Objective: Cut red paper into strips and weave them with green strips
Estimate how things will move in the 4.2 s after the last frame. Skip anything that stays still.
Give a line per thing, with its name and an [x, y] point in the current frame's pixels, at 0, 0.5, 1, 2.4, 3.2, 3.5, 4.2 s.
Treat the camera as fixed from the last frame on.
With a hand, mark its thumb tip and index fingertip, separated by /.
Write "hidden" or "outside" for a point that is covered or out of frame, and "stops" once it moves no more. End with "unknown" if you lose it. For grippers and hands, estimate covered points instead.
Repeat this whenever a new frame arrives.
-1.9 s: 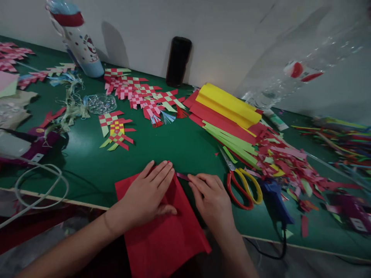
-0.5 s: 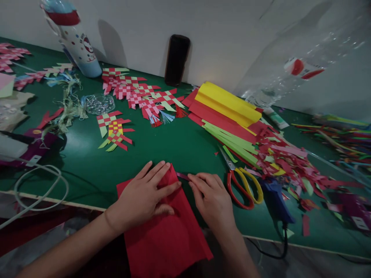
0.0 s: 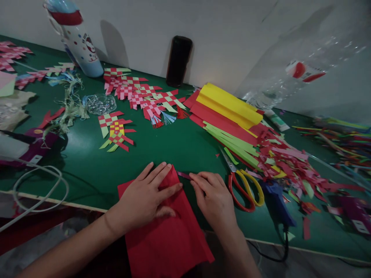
red paper sheet: [165, 235] [165, 234] [165, 233] [159, 221] [161, 215] [162, 213] [161, 211]
purple craft knife: [187, 177] [186, 175] [185, 173] [200, 172] stops
bunch of green paper strips: [231, 140] [231, 140] [231, 140] [231, 140] [261, 125] [270, 100] hidden
thin green paper strips: hidden hidden hidden hidden [230, 137] [230, 137] [223, 133]
left hand: [175, 214]/[182, 185] [175, 213]/[182, 185] [176, 214]/[182, 186] [171, 196]/[172, 166] [169, 194]/[171, 169] stops
right hand: [195, 181]/[190, 173] [194, 179]/[188, 172] [192, 177]/[187, 171] [214, 185]/[207, 183] [272, 139]/[272, 142] [280, 117]/[278, 116] [238, 141]/[234, 137]

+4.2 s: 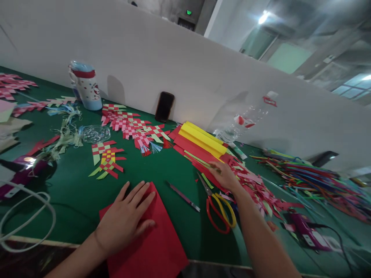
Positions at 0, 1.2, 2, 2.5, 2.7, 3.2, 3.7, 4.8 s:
red paper sheet: [145, 240] [142, 251] [133, 254] [133, 240] [134, 240] [135, 239] [139, 239] [134, 245]
thin green paper strips: [199, 161] [204, 167] stops
left hand: [153, 220]/[157, 194] [154, 209]/[162, 190] [150, 219]/[156, 200] [150, 218]/[156, 194] [149, 220]/[157, 197] [150, 214]/[154, 186] [149, 194]/[154, 192] [149, 222]/[158, 197]
right hand: [210, 167]/[207, 164] [175, 226]/[170, 215] [165, 243]/[162, 227] [159, 242]/[160, 220] [161, 243]/[163, 218] [166, 220]/[163, 208] [167, 219]/[162, 207] [157, 221]/[159, 202]

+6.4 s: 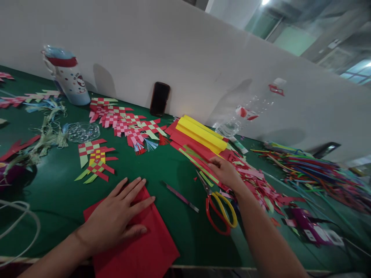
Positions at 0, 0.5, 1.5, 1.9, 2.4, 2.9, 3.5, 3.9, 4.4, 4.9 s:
red paper sheet: [133, 240] [132, 241] [132, 240] [131, 240] [128, 253] [130, 239] [135, 211] stops
thin green paper strips: [201, 160] [197, 162] [188, 160] [188, 164] stops
left hand: [145, 227]/[156, 198] [145, 227]/[156, 198] [144, 226]/[155, 199] [144, 226]/[155, 199] [145, 227]/[154, 198] [136, 232]/[142, 209] [97, 255]/[120, 244] [106, 261]/[111, 256] [104, 264]/[106, 262] [108, 249]/[102, 258]
right hand: [208, 164]/[207, 166] [203, 170]/[203, 169] [193, 159]/[188, 155] [209, 168]/[201, 163] [167, 251]/[159, 229] [164, 253]/[158, 230] [159, 230]/[149, 216] [153, 244]/[149, 241] [157, 248]/[157, 243] [157, 237]/[160, 243]

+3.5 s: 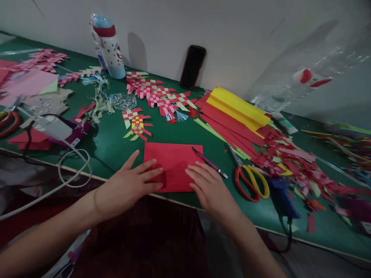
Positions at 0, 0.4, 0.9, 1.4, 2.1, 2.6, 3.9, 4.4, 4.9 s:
left hand: [147, 189]/[162, 186] [153, 194]/[156, 193] [153, 195]/[154, 195] [154, 187]/[149, 192] [153, 187]/[150, 190] [173, 221]/[182, 197] [166, 190]/[162, 191] stops
right hand: [194, 183]/[184, 172] [188, 192]/[184, 190] [192, 196]/[190, 194] [190, 189]/[192, 194] [190, 189]/[192, 194] [192, 190]/[193, 194] [187, 191]/[190, 194] stops

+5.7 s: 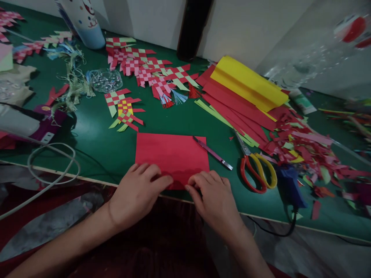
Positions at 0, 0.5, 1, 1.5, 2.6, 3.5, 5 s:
red paper sheet: [172, 161] [173, 161] [174, 161] [173, 161] [171, 160] [173, 165] [171, 190]
left hand: [163, 185]/[172, 182] [163, 190]/[177, 189] [160, 190]/[177, 189] [160, 190]/[177, 189] [117, 194]/[137, 190] [140, 198]/[155, 193] [135, 164]/[138, 162]
right hand: [188, 183]/[191, 187] [198, 184]/[201, 188] [220, 185]/[218, 187] [185, 182]/[188, 187] [190, 183]/[189, 186] [204, 203]/[200, 188] [221, 191]/[213, 189]

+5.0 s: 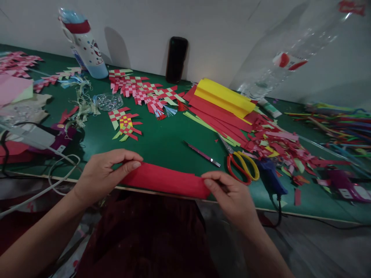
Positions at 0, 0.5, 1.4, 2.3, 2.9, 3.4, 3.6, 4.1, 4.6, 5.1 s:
red paper sheet: [167, 181] [168, 162] stops
left hand: [137, 160]/[139, 160] [130, 178]/[139, 180] [138, 170]/[136, 173] [145, 173]/[141, 173] [150, 172]/[143, 174] [146, 169]/[141, 174] [145, 168]/[140, 173] [144, 170]/[138, 174] [141, 171]/[135, 174] [141, 170]/[135, 174]
right hand: [207, 179]/[202, 179] [198, 193]/[190, 192] [193, 185]/[195, 191] [181, 183]/[184, 186] [181, 181]/[185, 186] [181, 180]/[185, 186] [181, 180]/[186, 186] stops

